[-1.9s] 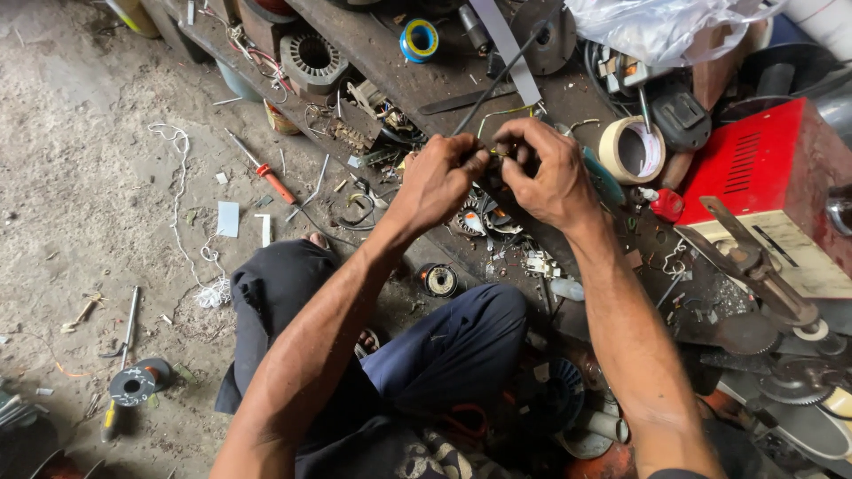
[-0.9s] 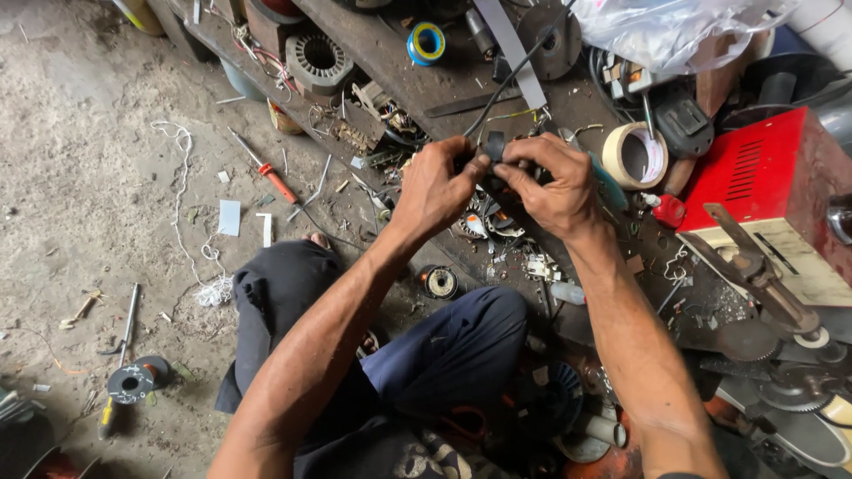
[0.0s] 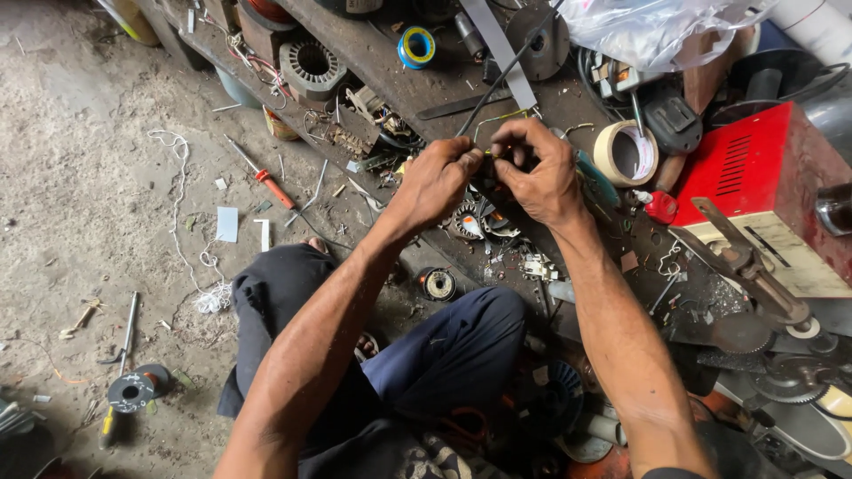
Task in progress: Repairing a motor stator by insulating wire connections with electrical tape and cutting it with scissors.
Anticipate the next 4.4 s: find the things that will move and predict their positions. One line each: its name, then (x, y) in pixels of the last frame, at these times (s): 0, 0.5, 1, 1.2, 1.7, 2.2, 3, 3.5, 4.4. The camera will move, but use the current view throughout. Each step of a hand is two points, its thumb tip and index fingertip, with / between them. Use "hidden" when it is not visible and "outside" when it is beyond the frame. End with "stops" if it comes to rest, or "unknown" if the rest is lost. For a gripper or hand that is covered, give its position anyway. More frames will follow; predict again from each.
green and yellow stator lead wires: (487, 125) (486, 123) (486, 123) (485, 121) (486, 121) (486, 121) (484, 129) (505, 114) (553, 220)
left hand: (478, 156)/(477, 174) (482, 166)/(482, 161) (480, 161)/(476, 149) (480, 164)/(480, 151) (481, 152)/(473, 169) (481, 170)/(477, 168) (479, 151)/(467, 130) (482, 144)/(479, 143) (510, 230)/(521, 219)
right hand: (495, 161)/(492, 141) (490, 154)/(497, 148) (491, 156)/(489, 155) (492, 149)/(486, 148) (497, 167)/(499, 141) (496, 151)/(504, 144) (495, 154)/(505, 137) (531, 96)/(528, 88) (594, 219)/(594, 215)

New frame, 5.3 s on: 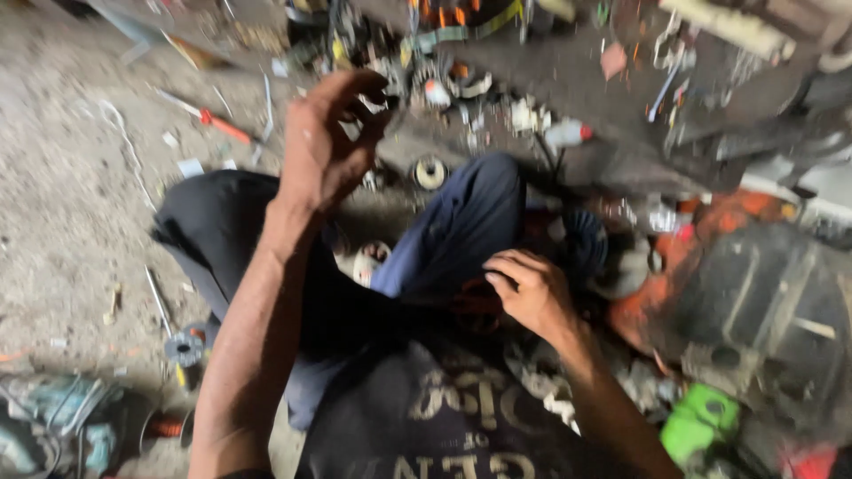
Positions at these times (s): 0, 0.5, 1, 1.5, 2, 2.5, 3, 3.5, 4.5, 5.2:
black electrical tape roll: hidden (472, 311) (463, 304) (478, 192) (419, 59) (415, 50) (415, 57) (397, 65) (419, 35) (396, 18)
red-handled scissors: (473, 295) (472, 282) (465, 246) stops
green and yellow stator lead wires: (453, 36) (455, 32) (458, 28) (460, 25) (410, 21) (406, 20) (399, 21) (402, 32) (379, 65) (368, 42)
left hand: (383, 126)/(389, 81) (390, 201)/(394, 185) (402, 237)/(405, 222) (403, 36)/(418, 24) (382, 41)/(402, 24) (379, 48)/(385, 18) (377, 49)/(385, 25) (377, 46)/(384, 34) (378, 48)/(393, 37) (356, 25)/outside
right hand: (492, 274)/(489, 266) (480, 296)/(487, 291) (471, 329)/(468, 314) (486, 211)/(480, 200) (418, 61)/(418, 65) (416, 71)/(420, 60) (423, 79)/(428, 62) (406, 94)/(410, 71) (410, 28)/(420, 53) (419, 23)/(423, 14)

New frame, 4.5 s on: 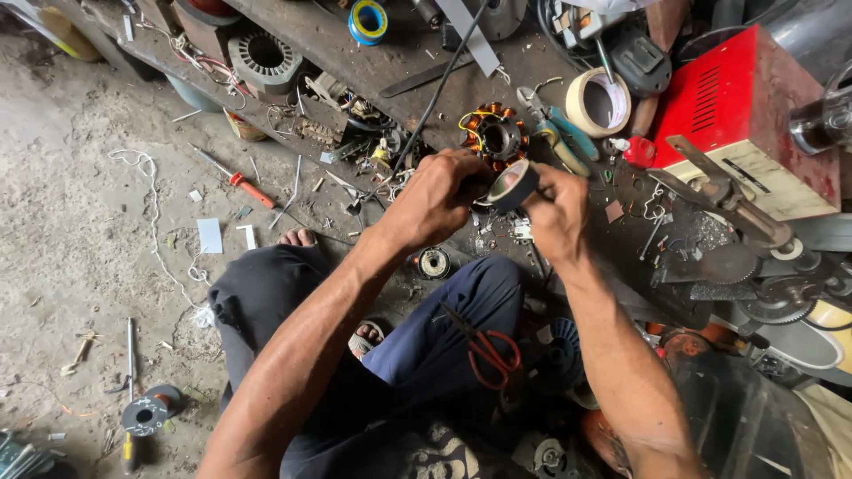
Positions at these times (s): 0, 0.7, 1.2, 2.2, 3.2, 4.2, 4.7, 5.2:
black electrical tape roll: (513, 185) (505, 175) (482, 166) (508, 160) (485, 194) (494, 201) (514, 206) (527, 156)
green and yellow stator lead wires: (482, 202) (487, 192) (500, 189) (503, 196) (493, 174) (501, 176) (499, 177) (521, 183)
left hand: (483, 191)/(495, 184) (480, 178)/(487, 140) (502, 186)/(491, 146) (497, 158)/(494, 148) (485, 184)/(489, 172) (489, 186)/(499, 180) (489, 187)/(498, 180) (503, 179)/(497, 186)
right hand: (505, 178)/(506, 194) (518, 180)/(524, 176) (508, 181)/(502, 190) (515, 194)/(514, 200) (511, 175)/(508, 175) (514, 184)/(509, 182) (550, 230)/(509, 176) (519, 187)/(536, 156)

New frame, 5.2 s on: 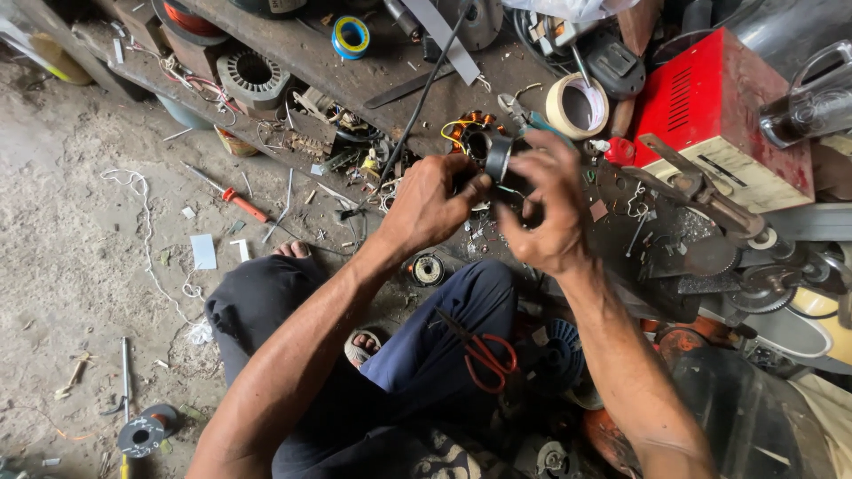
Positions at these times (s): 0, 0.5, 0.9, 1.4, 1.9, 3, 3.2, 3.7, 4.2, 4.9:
black electrical tape roll: (503, 161) (512, 202) (510, 204) (523, 150) (528, 197) (552, 181) (536, 154) (527, 190) (544, 199) (548, 153)
green and yellow stator lead wires: (501, 188) (506, 182) (508, 176) (519, 178) (518, 174) (533, 180) (536, 181) (537, 164) (527, 158) (529, 166)
left hand: (483, 184)/(478, 192) (489, 181)/(497, 173) (486, 183)/(489, 177) (500, 181)/(495, 177) (510, 176)/(515, 155) (505, 180)/(514, 178) (513, 183)/(517, 175) (516, 173)/(526, 160) (517, 158)/(509, 152) (523, 183)/(523, 176)
right hand: (498, 191)/(511, 160) (494, 209)/(506, 171) (509, 201)/(501, 186) (543, 158)/(559, 157) (502, 204)/(511, 157) (573, 201)/(558, 149) (529, 192)/(536, 149) (545, 164)/(552, 165) (524, 184)/(540, 175) (565, 158)/(591, 147)

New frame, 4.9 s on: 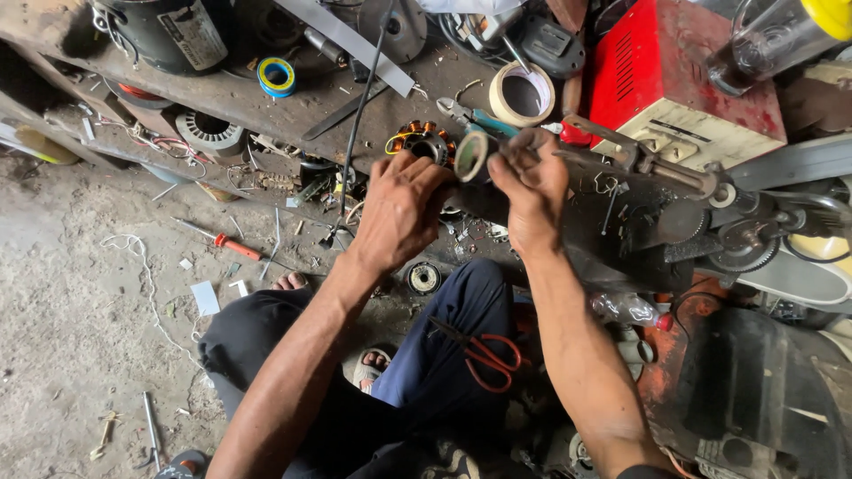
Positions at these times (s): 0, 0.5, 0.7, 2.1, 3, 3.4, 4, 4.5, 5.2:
black electrical tape roll: (473, 156) (454, 149) (459, 158) (461, 164) (487, 192) (462, 196) (471, 193) (466, 147) (462, 190)
green and yellow stator lead wires: (458, 172) (462, 176) (464, 174) (469, 180) (465, 145) (466, 169) stops
left hand: (455, 190)/(454, 183) (445, 185)/(443, 167) (445, 179)/(446, 180) (450, 179)/(447, 173) (452, 180)/(450, 174) (450, 180)/(450, 172) (447, 178)/(443, 174) (457, 181)/(455, 179) (452, 174)/(449, 172)
right hand: (489, 157)/(514, 140) (471, 171)/(472, 168) (474, 168)/(477, 164) (461, 183)/(468, 163) (510, 199)/(523, 161) (504, 176)/(512, 170) (454, 207)/(467, 197) (495, 134)/(506, 133) (463, 175)/(462, 158)

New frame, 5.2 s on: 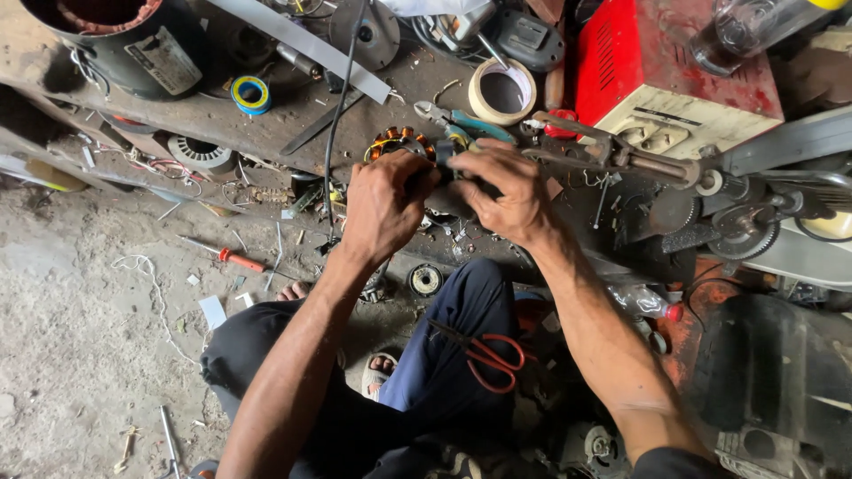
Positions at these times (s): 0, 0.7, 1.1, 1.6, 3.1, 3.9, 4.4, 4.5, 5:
black electrical tape roll: (450, 194) (462, 186) (464, 190) (456, 145) (455, 200) (452, 154) (451, 195) (463, 188) (451, 146)
right hand: (450, 179)/(447, 161) (470, 158)/(469, 155) (468, 205)/(465, 203) (477, 125)/(475, 129) (480, 162)/(476, 158) (453, 125)/(460, 131) (458, 194)/(459, 191) (474, 197)/(473, 184) (485, 160)/(486, 159)

